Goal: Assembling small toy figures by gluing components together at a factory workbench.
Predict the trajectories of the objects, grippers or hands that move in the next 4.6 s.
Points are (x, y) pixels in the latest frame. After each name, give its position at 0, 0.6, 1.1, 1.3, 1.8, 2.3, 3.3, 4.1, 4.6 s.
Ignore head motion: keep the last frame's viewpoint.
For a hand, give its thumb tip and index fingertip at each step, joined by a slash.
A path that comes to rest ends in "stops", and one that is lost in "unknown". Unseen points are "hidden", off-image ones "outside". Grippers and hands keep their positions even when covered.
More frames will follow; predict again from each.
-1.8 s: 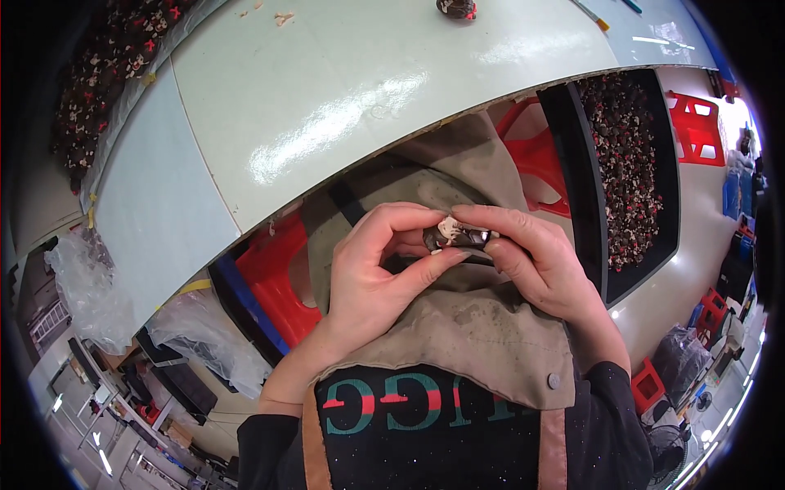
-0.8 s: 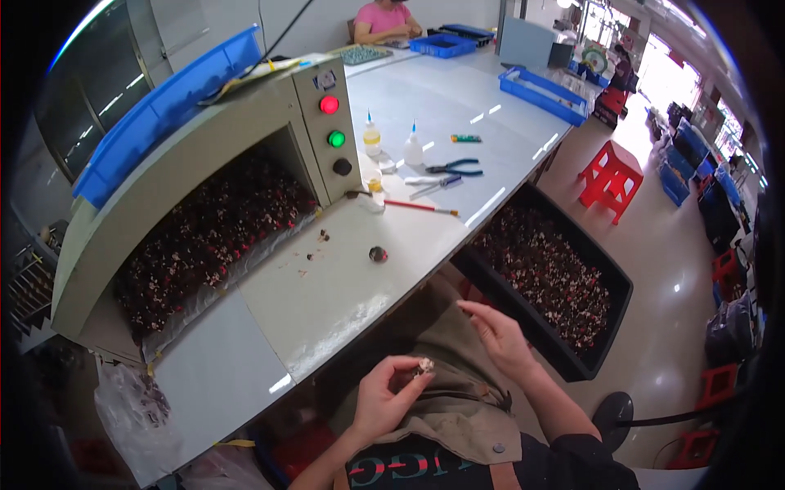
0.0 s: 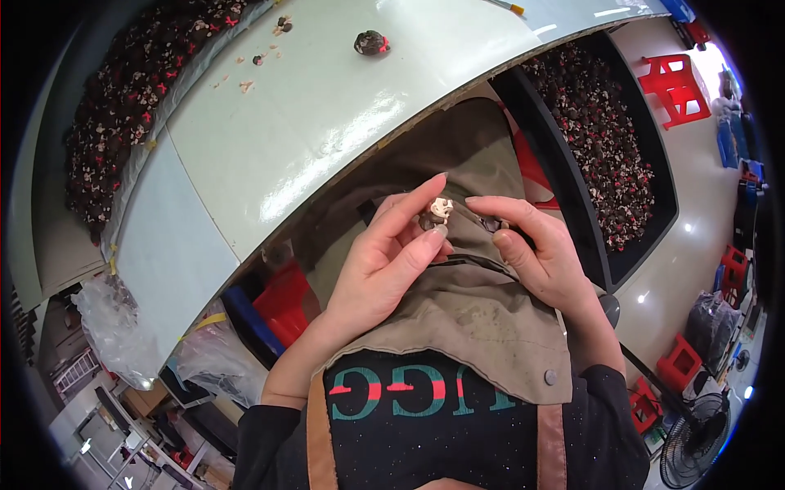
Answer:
small brown and cream toy figure: (437, 213) (431, 221) (429, 221) (428, 222) (421, 222) (419, 220) (403, 216) stops
small metal trimming knife: (491, 223) (470, 223) (463, 223) (462, 225) (461, 220) (454, 222) (434, 225) stops
left hand: (434, 235)/(439, 179) (426, 247)/(437, 192) (428, 247)/(435, 190) (427, 246)/(434, 192) (415, 244)/(418, 191) (415, 241)/(416, 191) stops
right hand: (496, 232)/(476, 202) (475, 233)/(453, 203) (468, 235)/(447, 203) (470, 233)/(447, 207) (464, 229)/(442, 199) (468, 231)/(439, 205) (434, 236)/(419, 195) (443, 231)/(426, 196) (440, 236)/(422, 203)

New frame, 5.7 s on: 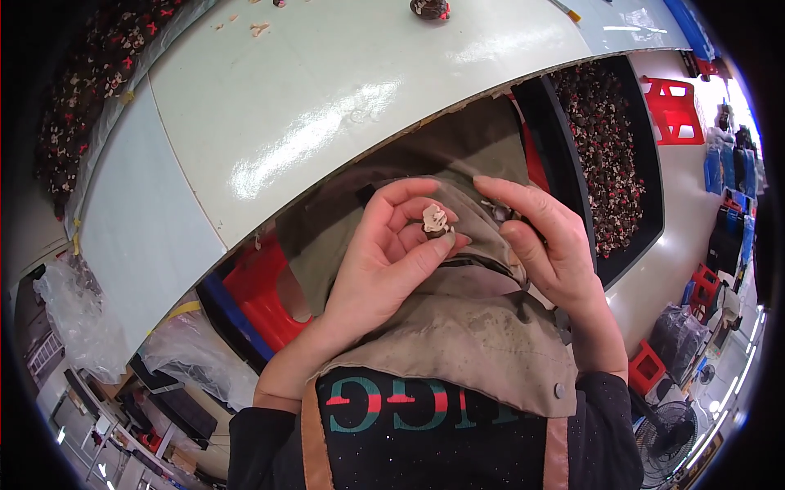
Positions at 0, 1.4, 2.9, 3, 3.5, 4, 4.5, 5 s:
small brown and cream toy figure: (435, 222) (440, 224) (451, 231) (450, 231) (445, 216) (444, 217) (442, 222) (443, 224)
small metal trimming knife: (502, 213) (490, 211) (480, 229) (479, 229) (498, 213) (481, 227) (478, 226) (477, 232)
left hand: (444, 241)/(432, 178) (434, 245)/(446, 201) (431, 238)/(458, 210) (430, 236)/(458, 211) (441, 238)/(454, 192) (442, 240)/(443, 193) (438, 241)/(437, 196) (439, 242)/(430, 185)
right hand: (501, 227)/(485, 182) (494, 219)/(475, 182) (482, 243)/(463, 208) (484, 241)/(466, 207) (502, 224)/(480, 187) (480, 243)/(464, 199) (485, 238)/(466, 206) (479, 244)/(460, 209)

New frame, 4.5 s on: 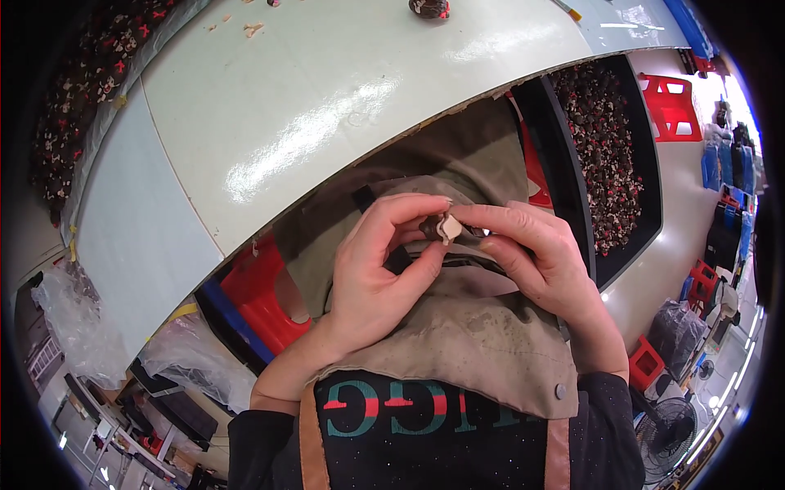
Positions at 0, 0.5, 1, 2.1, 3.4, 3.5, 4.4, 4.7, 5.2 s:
small brown and cream toy figure: (444, 228) (444, 229) (444, 232) (452, 232) (455, 233) (454, 231) (459, 236) (459, 237) (463, 228)
small metal trimming knife: (481, 232) (480, 237) (499, 212) (484, 234) (487, 234) (487, 234) (485, 236) (485, 235) (486, 226)
left hand: (439, 247)/(439, 201) (440, 247)/(431, 189) (449, 257)/(448, 207) (462, 258)/(456, 209) (458, 262)/(455, 208) (456, 260)/(456, 208) (456, 257)/(453, 215) (458, 259)/(453, 220) (460, 247)/(455, 212)
right hand: (488, 244)/(468, 211) (481, 249)/(462, 214) (502, 219)/(486, 178) (490, 247)/(471, 214) (490, 252)/(475, 210) (491, 251)/(478, 208) (490, 247)/(475, 212) (492, 243)/(474, 212) (491, 235)/(475, 204)

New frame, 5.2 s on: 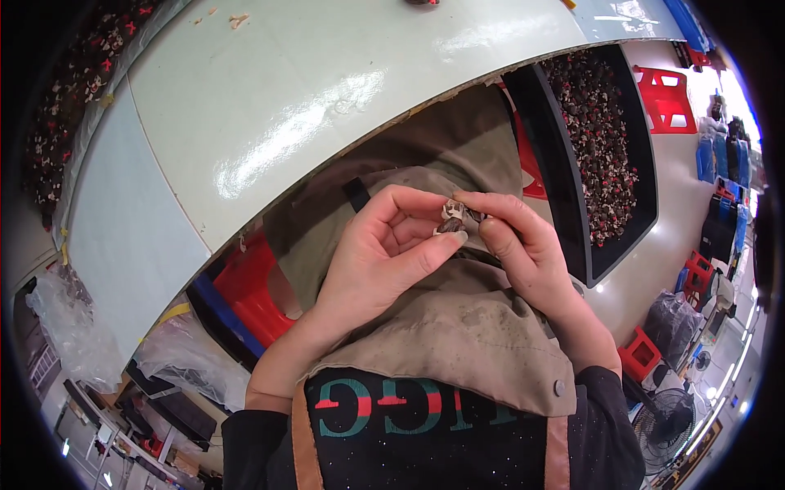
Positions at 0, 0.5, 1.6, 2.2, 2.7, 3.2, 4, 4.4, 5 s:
small brown and cream toy figure: (451, 218) (457, 225) (457, 234) (469, 227) (468, 230) (473, 240) (459, 234) stops
small metal trimming knife: (476, 216) (495, 197) hidden (497, 227) (495, 232) (529, 190) (486, 235) stops
left hand: (449, 237)/(444, 202) (450, 243)/(449, 212) (445, 255)/(451, 220) (453, 237)/(463, 207) (452, 234)/(463, 212) (466, 254)/(475, 229) (464, 256)/(457, 211) stops
right hand: (481, 225)/(464, 193) (507, 192)/(471, 184) (501, 215)/(486, 183) (502, 239)/(486, 205) (497, 246)/(482, 209) (533, 198)/(518, 169) (491, 251)/(475, 214) (496, 244)/(477, 212) (491, 244)/(475, 211)

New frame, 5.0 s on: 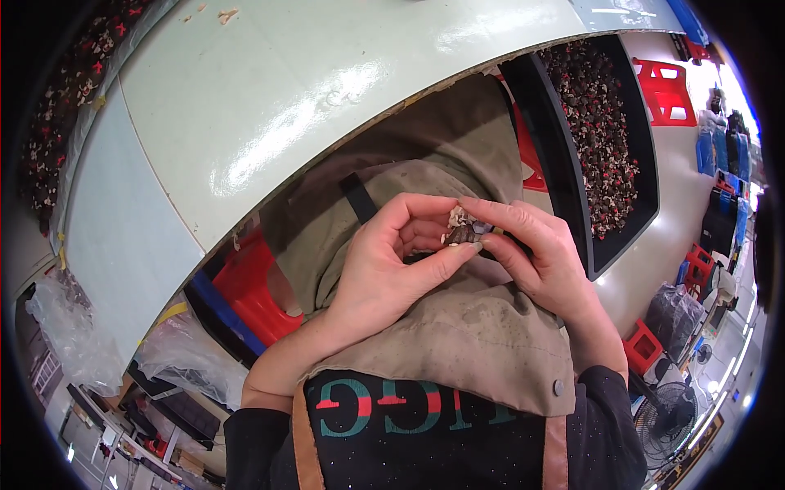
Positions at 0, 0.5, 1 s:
small metal trimming knife: (485, 228) (495, 207) (484, 217)
right hand: (490, 240)/(472, 205) (496, 216)/(481, 182) (489, 227)/(470, 191)

